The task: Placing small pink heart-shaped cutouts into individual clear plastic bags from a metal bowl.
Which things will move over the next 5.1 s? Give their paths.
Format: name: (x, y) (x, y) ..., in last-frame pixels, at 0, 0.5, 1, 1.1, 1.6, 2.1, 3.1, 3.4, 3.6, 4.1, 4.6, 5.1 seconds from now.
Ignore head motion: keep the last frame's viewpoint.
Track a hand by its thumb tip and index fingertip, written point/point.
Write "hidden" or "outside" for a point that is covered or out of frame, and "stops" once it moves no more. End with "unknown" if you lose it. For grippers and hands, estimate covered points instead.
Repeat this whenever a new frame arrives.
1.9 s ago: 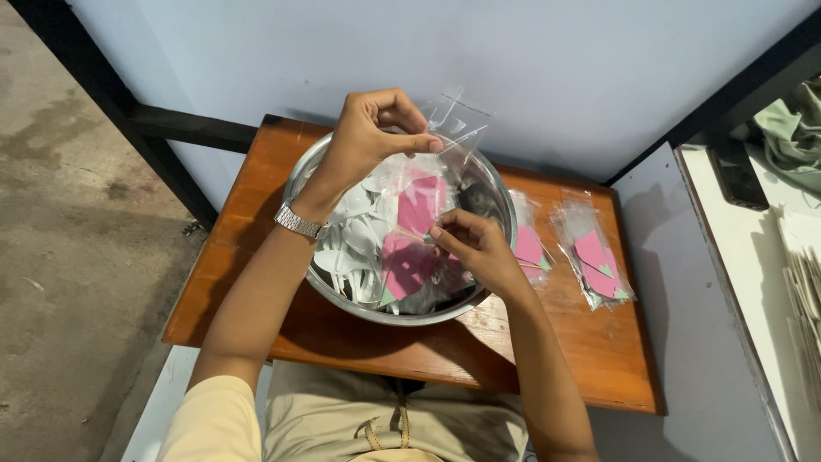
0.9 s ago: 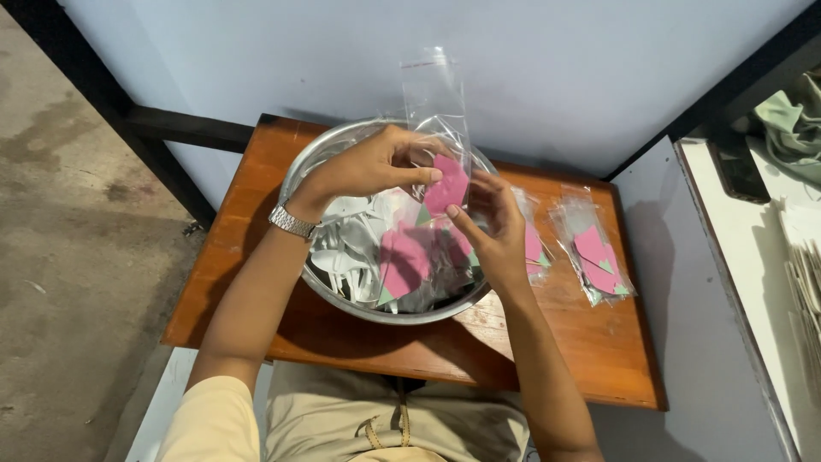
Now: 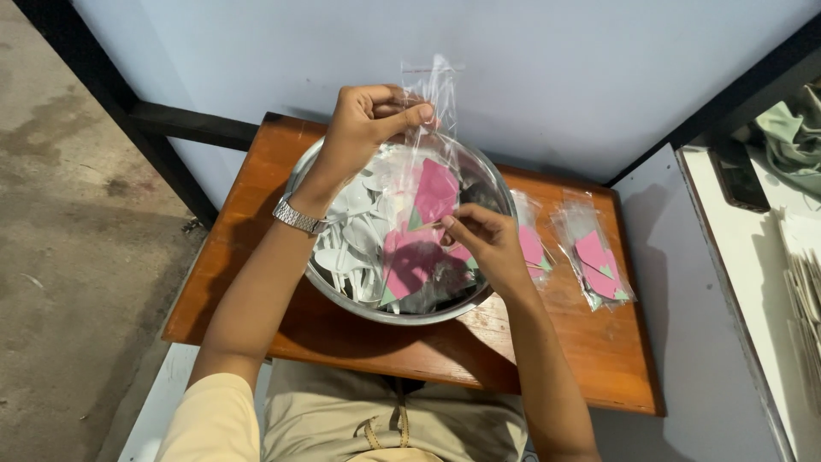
clear bag with pink cutouts: (434, 162) (443, 166) (528, 164) (556, 176) (532, 238) stops
clear bag with pink cutouts: hidden hidden hidden hidden (424, 234) (416, 234) (441, 199) (455, 188) (464, 201) (457, 202) (452, 168) (437, 173)
left hand: (435, 109)/(430, 107) (459, 176)/(466, 167) (406, 85)/(425, 80) (427, 107)/(438, 95) (438, 130)/(442, 121) (440, 140)/(443, 132) (459, 161)/(454, 190) (446, 191)/(457, 158) (448, 208)/(469, 175) (449, 222)/(465, 200) (452, 138)/(466, 130) (447, 121)/(448, 119)
right hand: (441, 221)/(439, 221) (446, 220)/(442, 200) (532, 208)/(536, 167) (557, 214)/(564, 170) (543, 195)/(532, 201) (422, 310)/(415, 255) (449, 226)/(437, 207) (451, 225)/(489, 181) (453, 228)/(471, 190) (440, 231)/(445, 197) (439, 230)/(446, 237) (443, 222)/(441, 225)

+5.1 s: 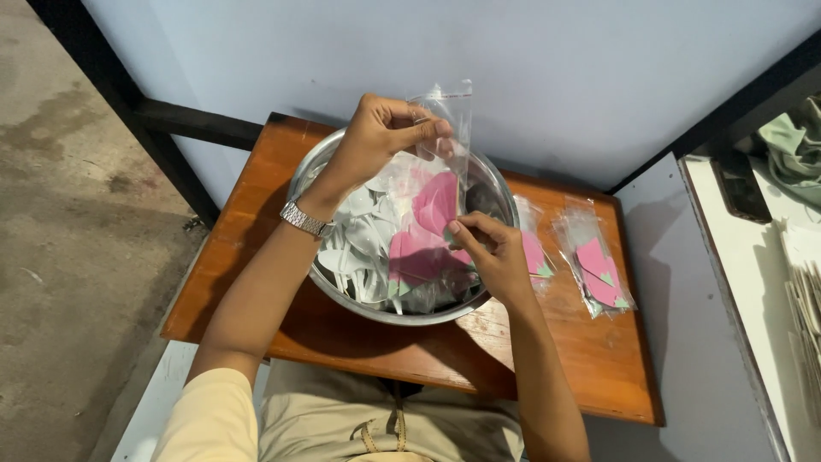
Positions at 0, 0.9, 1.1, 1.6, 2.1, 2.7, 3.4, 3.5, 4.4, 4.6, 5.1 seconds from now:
clear bag with pink cutouts: (440, 177) (442, 198) (444, 194) (464, 173) (538, 226) (539, 248) stops
clear bag with pink cutouts: hidden hidden hidden hidden (425, 238) (425, 238) (425, 238) (422, 239) (442, 235) (463, 225) (477, 178)
left hand: (451, 126)/(452, 124) (450, 187)/(478, 175) (446, 190)/(482, 142) (458, 158)/(457, 143) (447, 133)/(458, 114) (447, 137)/(456, 121) (445, 199)/(443, 210) (443, 215)/(438, 225) (447, 226)/(417, 239) (464, 222)/(450, 227) (459, 198)/(462, 178)
right hand: (444, 226)/(442, 229) (464, 230)/(439, 210) (450, 229)/(448, 214) (464, 222)/(467, 202) (558, 237)/(541, 227) (529, 208)/(513, 212) (428, 295)/(427, 260) (428, 307)/(426, 254) (467, 242)/(447, 223) (474, 229)/(460, 211) (462, 232)/(496, 177)

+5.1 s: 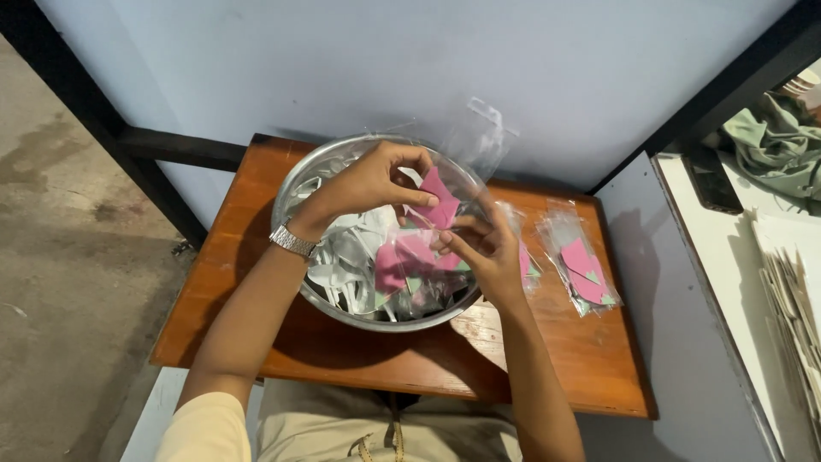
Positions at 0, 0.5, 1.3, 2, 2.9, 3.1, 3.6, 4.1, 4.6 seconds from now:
clear bag with pink cutouts: (449, 184) (432, 187) (427, 181) (449, 187) (418, 194) (423, 200) (529, 188) (511, 251) (511, 251)
left hand: (436, 204)/(437, 185) (433, 168)/(434, 162) (426, 148)/(418, 148) (431, 201)/(445, 182) (432, 158)/(430, 153) (434, 169)/(432, 161) (433, 148)/(436, 125) (430, 167)/(436, 148) (419, 218)/(409, 225)
right hand: (442, 237)/(471, 182) (435, 239)/(431, 231) (433, 243)/(433, 238) (445, 228)/(447, 220) (435, 241)/(441, 218) (443, 234)/(444, 225) (550, 219)/(544, 190) (505, 213)/(498, 222) (444, 270)/(418, 229)

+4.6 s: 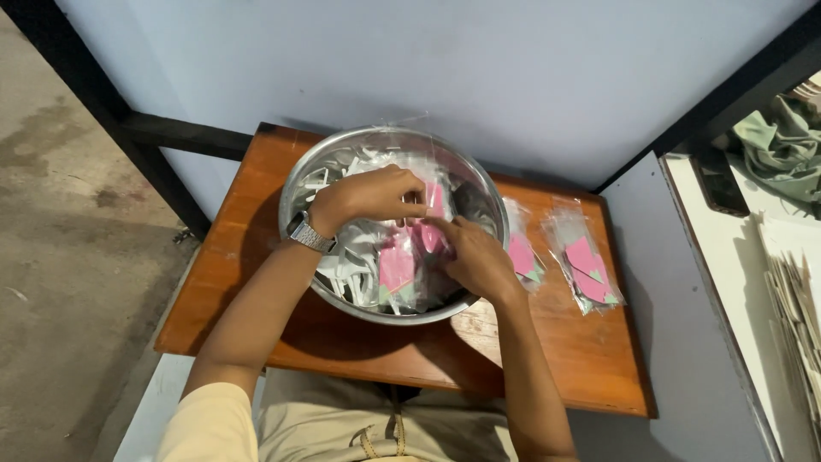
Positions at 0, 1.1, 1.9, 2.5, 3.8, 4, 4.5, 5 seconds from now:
clear bag with pink cutouts: (431, 221) (440, 179) (432, 181) (452, 182) (467, 160) (448, 176) (454, 180) (514, 236)
left hand: (426, 210)/(416, 216) (447, 159)/(450, 154) (448, 157)/(447, 154) (440, 197)/(448, 171) (438, 166)/(423, 161) (456, 206)/(450, 185) (446, 182)/(442, 184) (437, 165)/(428, 173)
right hand: (450, 263)/(425, 221) (444, 232)/(468, 205) (440, 234)/(441, 224) (444, 226)/(437, 219) (466, 227)/(491, 178) (450, 233)/(468, 185) (452, 226)/(453, 218) (523, 223)/(522, 236)

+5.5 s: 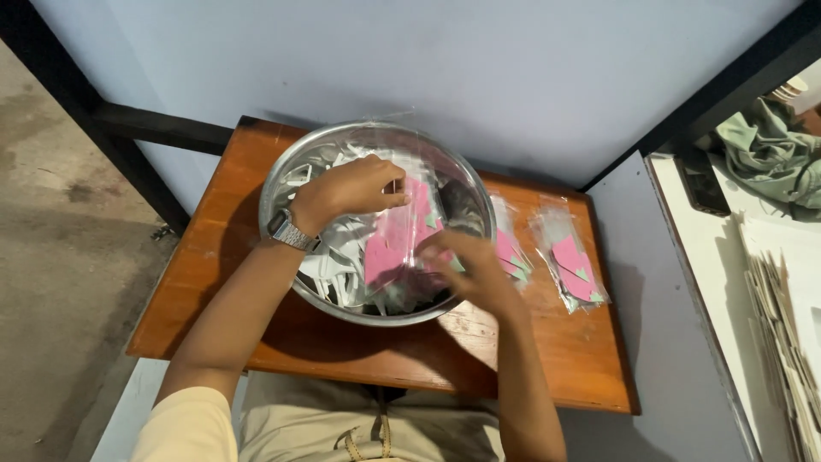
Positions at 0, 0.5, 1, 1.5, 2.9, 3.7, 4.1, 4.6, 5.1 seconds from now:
clear bag with pink cutouts: (387, 237) (397, 237) (418, 202) (458, 192) (431, 184) (431, 177) (456, 178) (465, 173) (451, 188)
left hand: (401, 201)/(387, 204) (401, 201)/(384, 206) (428, 171)/(389, 195) (440, 171)/(391, 227) (443, 168)/(432, 167) (439, 149)/(423, 154) (438, 195)/(429, 200) (435, 208)/(444, 194) (441, 188)/(448, 183)
right hand: (421, 260)/(421, 256) (381, 279)/(404, 283) (433, 229)/(430, 213) (464, 224)/(474, 203) (435, 237)/(435, 230) (440, 235)/(437, 232) (460, 225)/(459, 226) (440, 228)/(440, 216) (429, 244)/(433, 241)

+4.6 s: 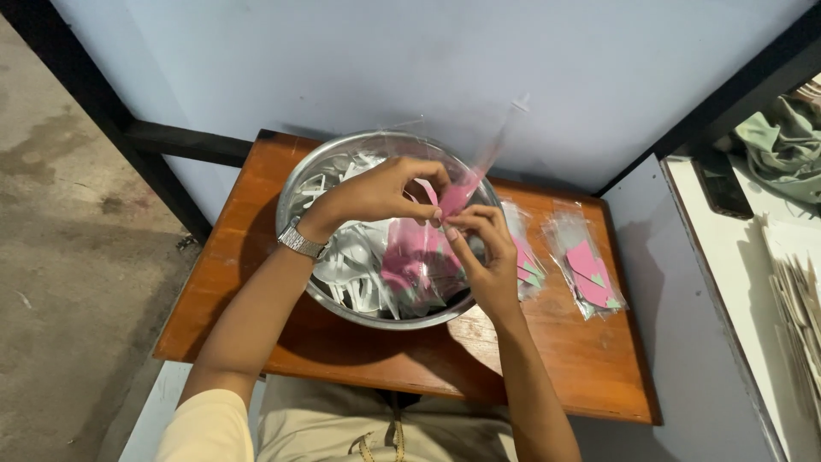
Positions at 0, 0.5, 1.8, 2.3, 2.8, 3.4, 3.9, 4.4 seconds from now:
clear bag with pink cutouts: (470, 177) (456, 192) (471, 168) (459, 183) (449, 189) (456, 184) (513, 239) (518, 248)
left hand: (442, 212)/(450, 198) (447, 192)/(454, 187) (433, 148)/(415, 140) (437, 200)/(450, 188) (447, 171)/(449, 169) (430, 125)/(441, 144) (429, 139)/(436, 140) (437, 155)/(440, 157)
right hand: (447, 231)/(446, 219) (436, 247)/(441, 244) (460, 227)/(467, 225) (433, 242)/(436, 223) (445, 237)/(453, 220) (469, 233)/(475, 205) (525, 250)/(518, 239) (485, 230)/(477, 231)

